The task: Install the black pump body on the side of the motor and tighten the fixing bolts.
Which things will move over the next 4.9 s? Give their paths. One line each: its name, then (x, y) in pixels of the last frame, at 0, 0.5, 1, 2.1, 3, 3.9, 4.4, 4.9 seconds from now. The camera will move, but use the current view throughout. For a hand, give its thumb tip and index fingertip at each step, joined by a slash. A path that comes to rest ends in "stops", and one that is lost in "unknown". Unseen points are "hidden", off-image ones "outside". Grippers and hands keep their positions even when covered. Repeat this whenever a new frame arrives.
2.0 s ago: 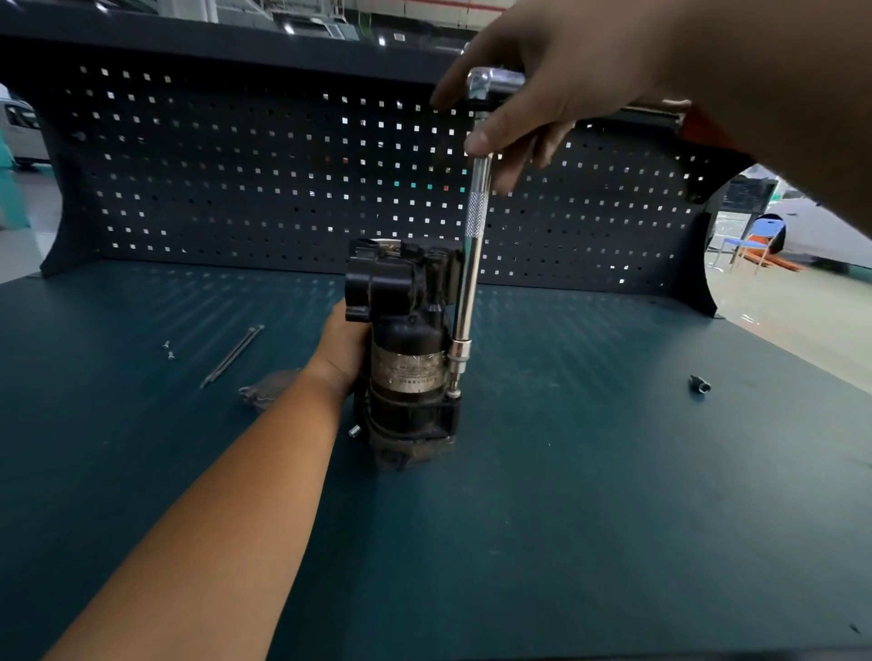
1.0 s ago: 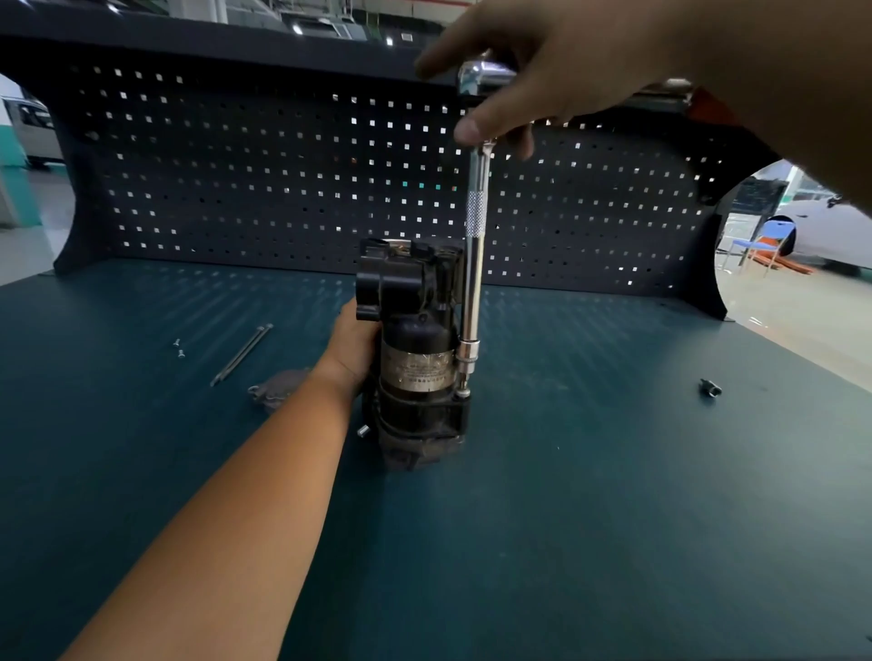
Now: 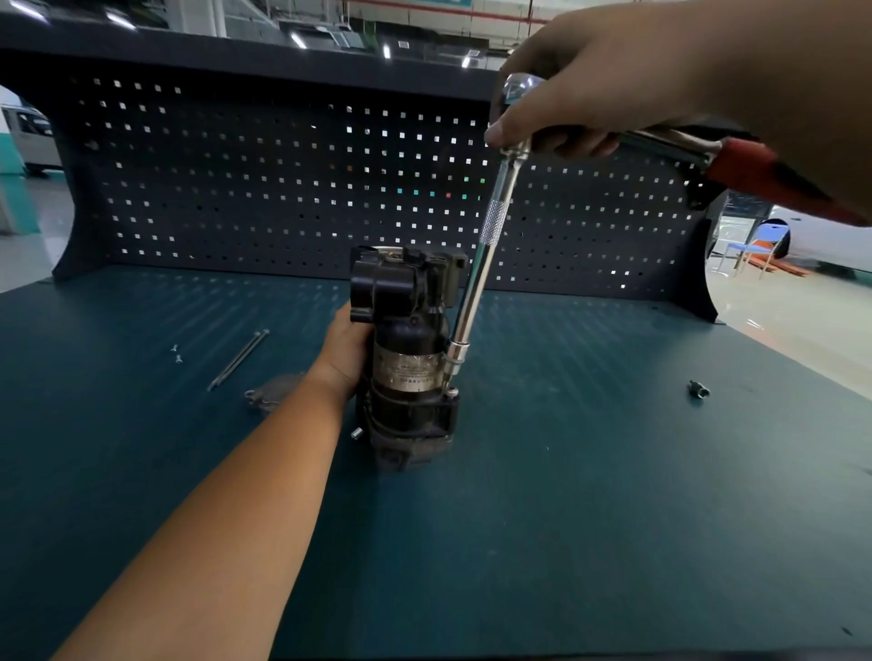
ratchet wrench with red handle and extension bar: (508, 174) (530, 164) (512, 176) (461, 172) (425, 168) (484, 181) (466, 169) (471, 188)
black pump and motor assembly: (406, 356) (408, 354) (407, 353) (401, 355) (368, 346) (415, 351) (410, 348) (392, 352)
left hand: (395, 313)/(408, 323) (392, 311)/(405, 314) (392, 307)/(405, 317) (383, 310)/(408, 322) (365, 291)/(376, 232) (380, 275)/(382, 266) (353, 269)/(370, 269) (387, 250)/(370, 261)
right hand: (478, 135)/(504, 133) (483, 120)/(529, 129) (475, 135)/(511, 133) (443, 196)/(417, 143) (410, 203)/(394, 159) (465, 205)/(443, 169) (450, 190)/(418, 151) (457, 201)/(429, 149)

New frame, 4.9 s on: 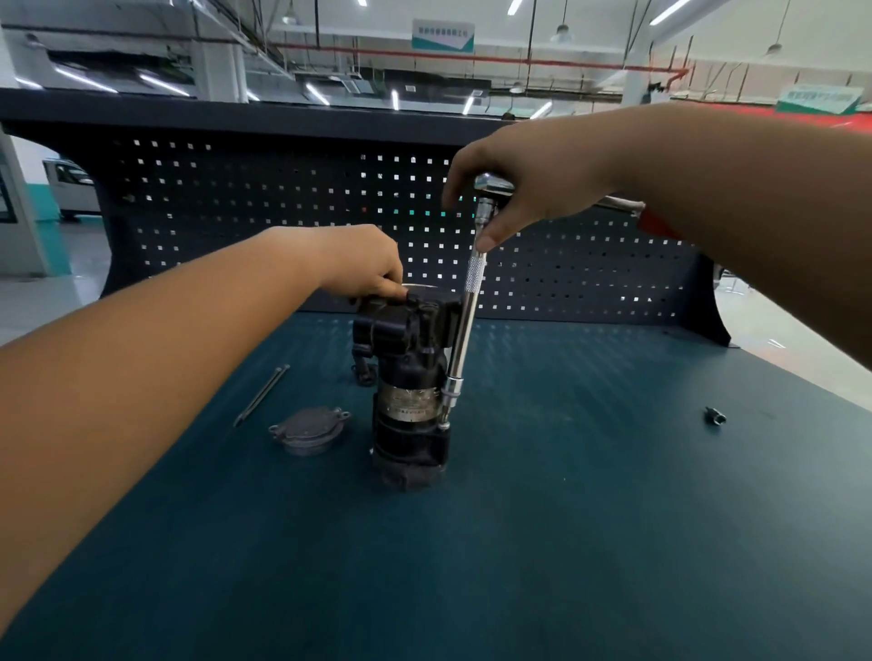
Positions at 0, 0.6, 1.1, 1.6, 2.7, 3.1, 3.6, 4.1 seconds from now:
ratchet wrench with red handle and extension bar: (481, 243) (660, 266) (622, 431) (578, 435) (578, 435) (623, 416) (571, 224) (530, 224)
black pump and motor assembly: (410, 387) (412, 384) (407, 379) (415, 378) stops
left hand: (404, 291)/(387, 301) (409, 290)/(394, 300) (398, 285)/(394, 296) (406, 281)/(398, 294) (472, 299)/(457, 275) (465, 273)/(462, 275) (469, 271)/(468, 285) (469, 271)/(467, 285)
right hand: (468, 250)/(441, 203) (657, 232)/(653, 243) (631, 417)/(637, 443) (511, 367)/(524, 354) (549, 410)/(585, 410) (647, 433)/(665, 433) (585, 184)/(585, 189) (541, 184)/(545, 186)

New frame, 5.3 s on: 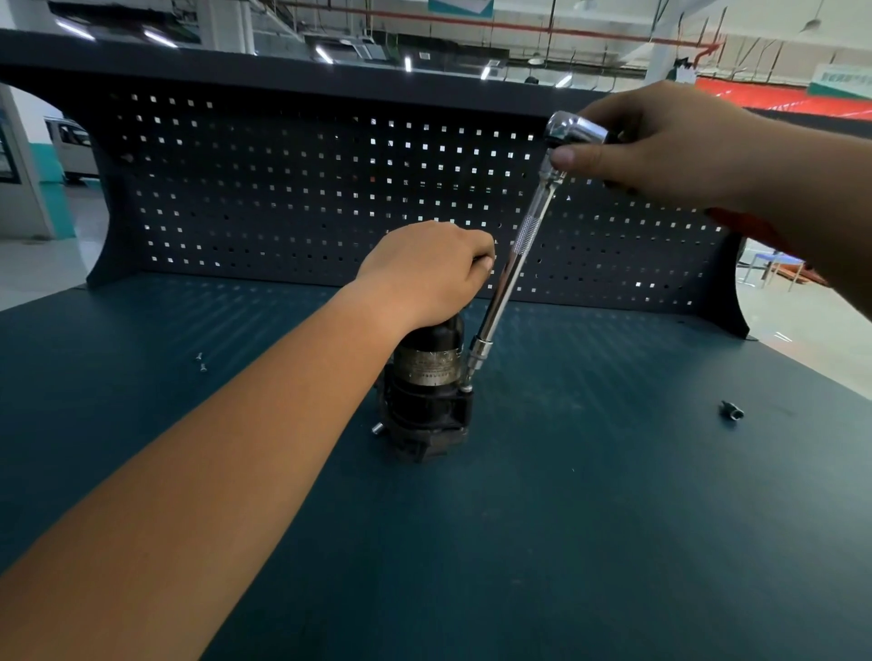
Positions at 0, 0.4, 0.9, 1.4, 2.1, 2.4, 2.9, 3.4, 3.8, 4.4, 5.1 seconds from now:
ratchet wrench with red handle and extension bar: (544, 195) (538, 197) (517, 195) (488, 179) (488, 184) (488, 191) (493, 189) (486, 190) (484, 191) (478, 191) (534, 202)
left hand: (488, 244)/(481, 260) (495, 243)/(477, 266) (522, 237)/(464, 283) (489, 234)/(453, 273) (489, 231)/(456, 274) (490, 234)/(456, 277) (534, 241)/(462, 273) (486, 235)/(456, 271) (500, 238)/(459, 277) (478, 234)/(453, 267) (559, 276)/(477, 282)
right hand: (550, 145)/(551, 147) (543, 152)/(544, 142) (528, 162)/(511, 124) (524, 118)/(508, 114) (544, 159)/(507, 115) (537, 144)/(488, 101) (530, 140)/(555, 135) (558, 143)/(526, 109) (514, 170)/(515, 135) (548, 137)/(543, 89) (568, 168)/(553, 143)

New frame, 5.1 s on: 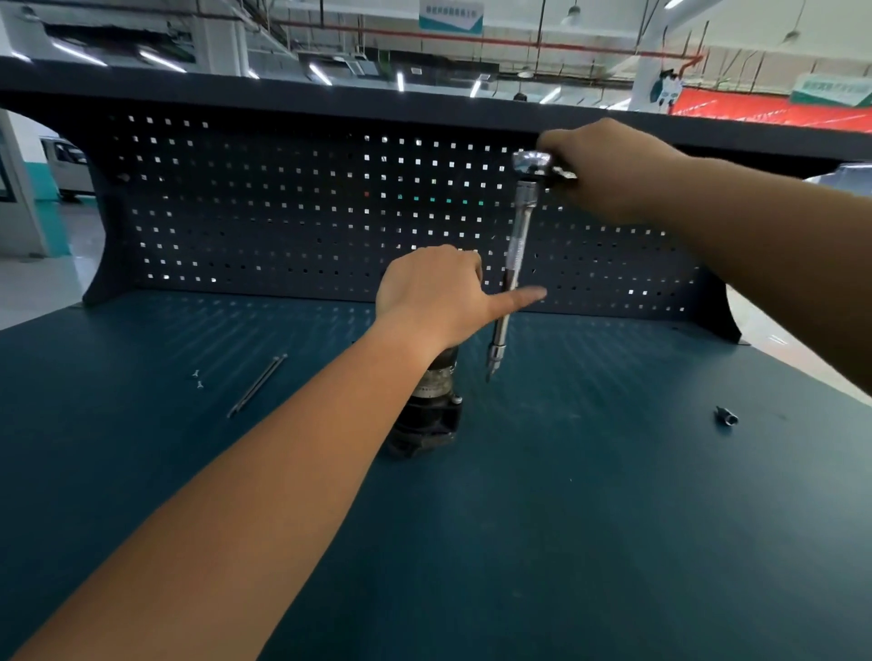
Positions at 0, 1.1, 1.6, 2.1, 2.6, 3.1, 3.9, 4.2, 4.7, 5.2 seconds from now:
ratchet wrench with red handle and extension bar: (523, 218) (621, 451) (633, 449) stops
black pump and motor assembly: (436, 365) (441, 380) (444, 375) (457, 396) (459, 399) (455, 395) (451, 394) (462, 401) (457, 396) (457, 396)
left hand: (549, 290)/(470, 296) (510, 327)/(510, 312) (516, 309)/(505, 291) (531, 319)/(507, 292) (395, 295)/(400, 274) (403, 355)/(429, 365) (400, 357)/(409, 357) (465, 414)/(435, 362) (495, 427)/(454, 362) (481, 424)/(434, 399)
right hand: (555, 184)/(540, 161) (633, 438)/(638, 410) (406, 403)/(449, 362) (429, 445)/(461, 373) (439, 444)/(472, 371) (476, 431)/(480, 388) (444, 445)/(493, 376) (451, 447)/(495, 381) (464, 445)/(493, 372) (480, 435)/(482, 378)

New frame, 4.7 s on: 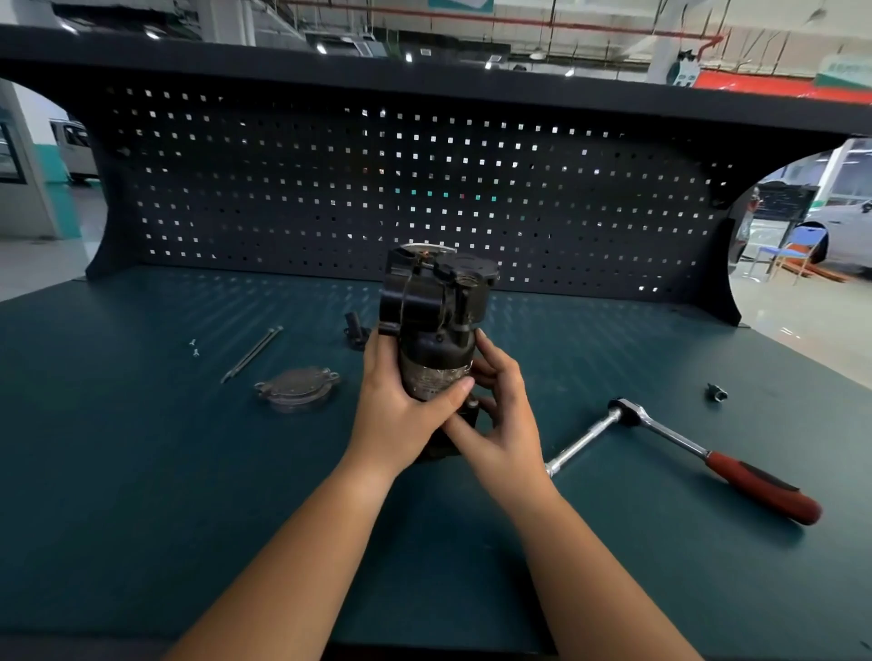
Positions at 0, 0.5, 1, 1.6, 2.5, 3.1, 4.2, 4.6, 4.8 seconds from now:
ratchet wrench with red handle and extension bar: (613, 416) (613, 416) (613, 416) (629, 337) (585, 205) (562, 218) (518, 207) (512, 214) (516, 221)
left hand: (470, 383)/(433, 322) (457, 381)/(411, 355) (452, 393)/(475, 354) (490, 435)/(477, 356) (482, 420)/(469, 356) (477, 412)/(461, 352) (465, 399)/(453, 344) (476, 404)/(453, 327) (492, 416)/(472, 330)
right hand: (441, 403)/(471, 333) (456, 393)/(461, 339) (520, 380)/(514, 358) (670, 340)/(658, 309) (616, 165)/(640, 153) (594, 178)/(610, 169) (541, 169)/(568, 166) (518, 176)/(547, 163) (500, 199)/(534, 160)

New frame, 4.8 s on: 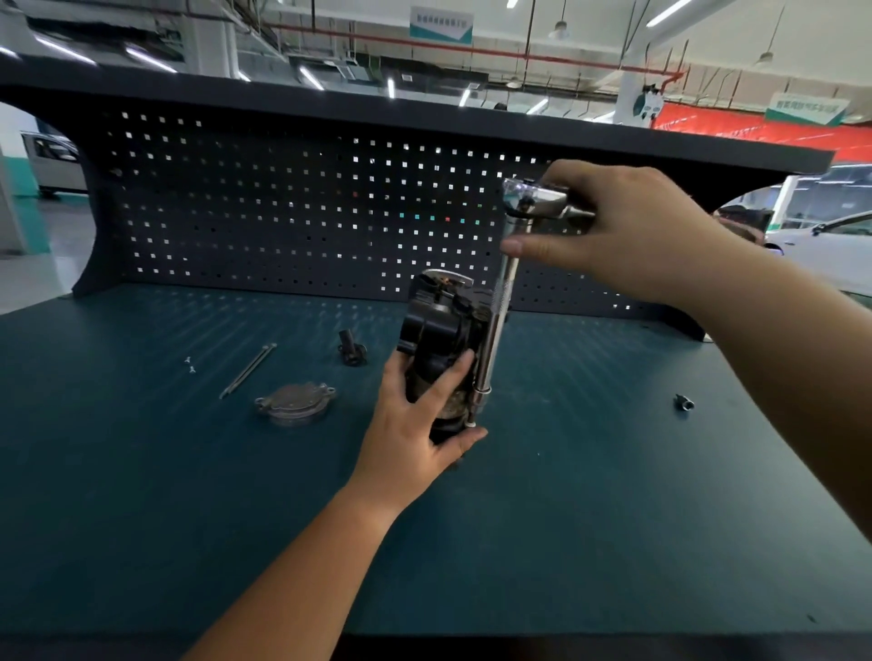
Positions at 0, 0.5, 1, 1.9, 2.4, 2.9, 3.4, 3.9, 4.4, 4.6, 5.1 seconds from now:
ratchet wrench with red handle and extension bar: (511, 259) (479, 232) (476, 232) (474, 224) (482, 225) (476, 232) (468, 230) (474, 233) (486, 230) (478, 229) (469, 229)
black pump and motor assembly: (441, 361) (419, 353) (421, 362) (418, 369) (424, 366) (426, 367) (418, 365) (418, 367) (425, 364) (422, 363) (413, 363)
left hand: (486, 423)/(468, 347) (468, 413)/(443, 333) (406, 338)/(363, 296) (484, 260)/(502, 305) (549, 287)/(472, 318) (483, 271)/(494, 311) (478, 269)/(492, 309) (515, 260)/(489, 313) (511, 253)/(493, 307) (481, 264)/(494, 304) (482, 257)/(485, 305)
right hand: (496, 240)/(520, 202) (462, 212)/(489, 175) (457, 213)/(487, 163) (475, 141)/(493, 213) (478, 150)/(512, 218) (453, 156)/(549, 197) (464, 165)/(465, 176) (491, 175)/(521, 220) (481, 165)/(572, 202) (475, 169)/(562, 209) (490, 177)/(495, 206)

